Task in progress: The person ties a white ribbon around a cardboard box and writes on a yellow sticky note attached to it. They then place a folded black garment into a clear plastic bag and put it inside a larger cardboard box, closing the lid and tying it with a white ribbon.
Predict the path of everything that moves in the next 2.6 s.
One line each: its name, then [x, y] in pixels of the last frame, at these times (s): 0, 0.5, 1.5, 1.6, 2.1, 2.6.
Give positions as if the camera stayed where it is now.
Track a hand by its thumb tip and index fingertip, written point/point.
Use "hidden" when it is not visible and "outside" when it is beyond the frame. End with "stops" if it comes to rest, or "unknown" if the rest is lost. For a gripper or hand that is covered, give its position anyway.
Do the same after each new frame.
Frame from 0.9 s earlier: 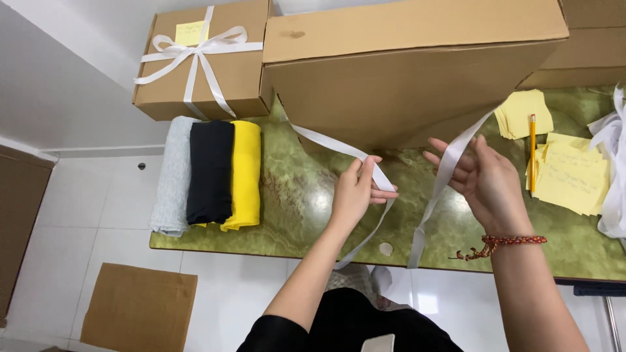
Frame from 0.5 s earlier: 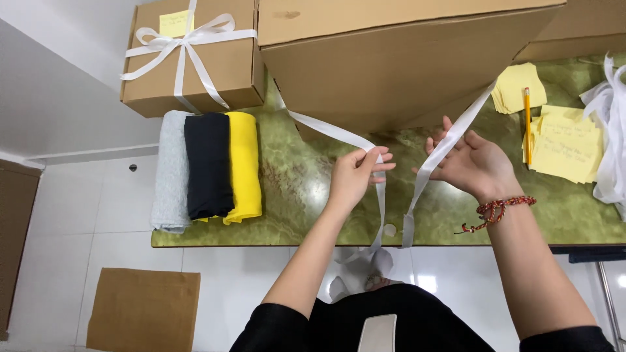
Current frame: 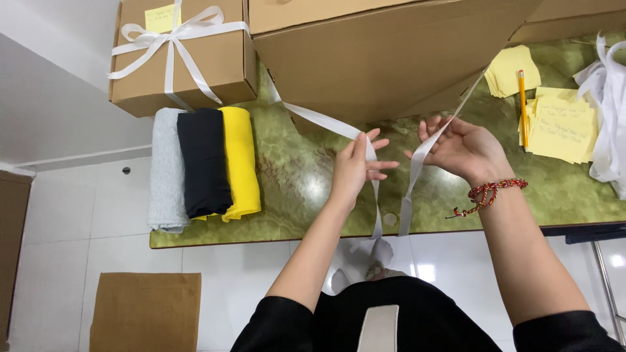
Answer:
white satin ribbon: [360, 137] [372, 137] [387, 150] [391, 149] [403, 139] [405, 137]
left hand: [361, 135]/[376, 130] [380, 138]/[390, 144] [405, 150]/[396, 153] [405, 145]/[398, 148] [417, 131]/[411, 140] [410, 129]/[402, 143]
right hand: [452, 118]/[445, 116] [446, 80]/[450, 88] [425, 120]/[429, 122] [420, 129]/[425, 130] [397, 136]/[403, 136] [413, 123]/[409, 141]

